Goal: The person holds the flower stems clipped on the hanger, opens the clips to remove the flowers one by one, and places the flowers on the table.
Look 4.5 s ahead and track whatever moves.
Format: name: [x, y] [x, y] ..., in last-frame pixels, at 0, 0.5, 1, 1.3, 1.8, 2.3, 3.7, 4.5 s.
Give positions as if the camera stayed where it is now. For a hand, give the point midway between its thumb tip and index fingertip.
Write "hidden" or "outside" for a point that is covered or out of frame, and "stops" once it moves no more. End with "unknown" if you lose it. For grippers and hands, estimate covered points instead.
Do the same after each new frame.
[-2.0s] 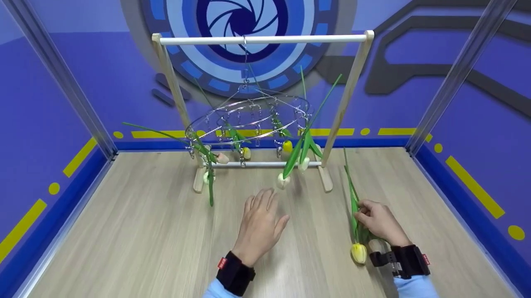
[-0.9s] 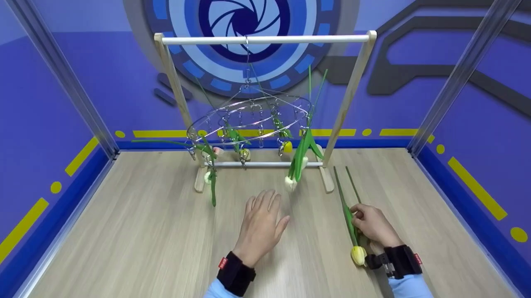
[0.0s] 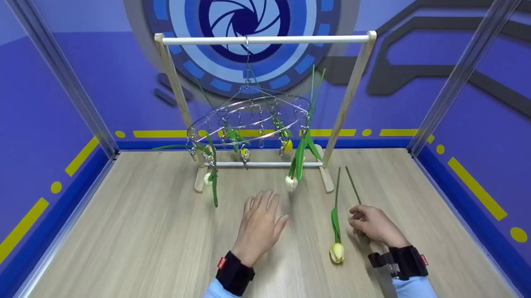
white tulip: [214, 170] [214, 170] [214, 170] [214, 170] [214, 170] [214, 170] [214, 170] [238, 177]
left hand: [286, 208] [285, 207] [285, 207] [284, 208] [284, 205] [277, 204] [214, 171] [234, 174]
right hand: [351, 221] [336, 234] [336, 236] [341, 236] [344, 234] [338, 222] [275, 190] [250, 189]

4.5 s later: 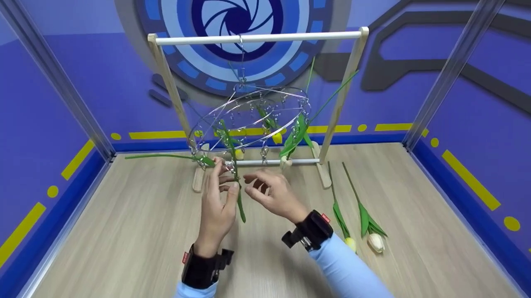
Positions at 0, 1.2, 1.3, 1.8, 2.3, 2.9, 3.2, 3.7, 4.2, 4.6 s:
white tulip: [236, 175] [263, 180] stops
left hand: [232, 173] [256, 175] [256, 175] [257, 176] [254, 172] [257, 177] stops
right hand: [248, 187] [266, 191] [266, 192] [265, 194] [268, 194] stops

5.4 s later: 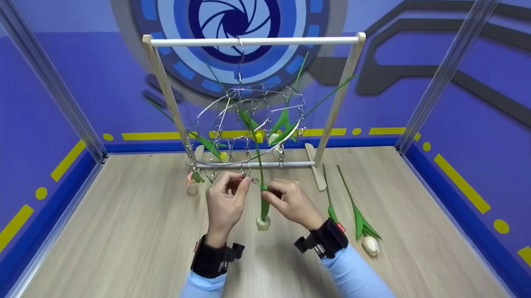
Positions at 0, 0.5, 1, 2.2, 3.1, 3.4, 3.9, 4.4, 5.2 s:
white tulip: [263, 185] [267, 183] [277, 180] [322, 177] [332, 189] [332, 191] [333, 193] [333, 198] [328, 207]
left hand: [252, 182] [246, 177] [246, 176] [256, 189] [263, 192] [265, 194] [266, 196] unknown
right hand: [267, 198] [272, 196] [279, 192] [320, 189] [331, 201] [332, 203] [334, 203] [333, 208] [329, 216]

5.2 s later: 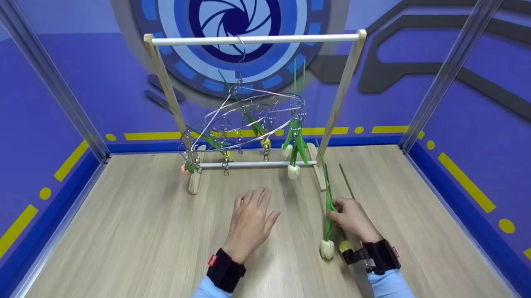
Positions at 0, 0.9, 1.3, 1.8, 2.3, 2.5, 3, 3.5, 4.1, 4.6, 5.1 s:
white tulip: [329, 207] [323, 214] [322, 214] [322, 214] [321, 214] [326, 218] stops
left hand: [277, 203] [283, 211] [284, 211] [283, 211] [282, 210] [281, 209] [279, 206] [283, 201] [300, 181] [305, 164] [301, 152]
right hand: [331, 215] [325, 221] [327, 220] [327, 220] [326, 219] [329, 217] [329, 213] [332, 201] [327, 177] [319, 154] [306, 136]

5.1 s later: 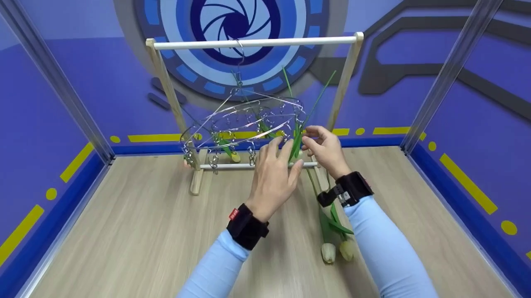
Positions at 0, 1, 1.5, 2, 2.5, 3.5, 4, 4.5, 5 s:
cream-pink tulip: [297, 142] [294, 152] [293, 156] [292, 161] [291, 165] stops
left hand: [300, 153] [279, 162] [265, 161] [252, 160] [261, 173] [291, 150] stops
right hand: [306, 137] [295, 153] [293, 160] [291, 167] [292, 174] [294, 176] [292, 177] [296, 175] [297, 175]

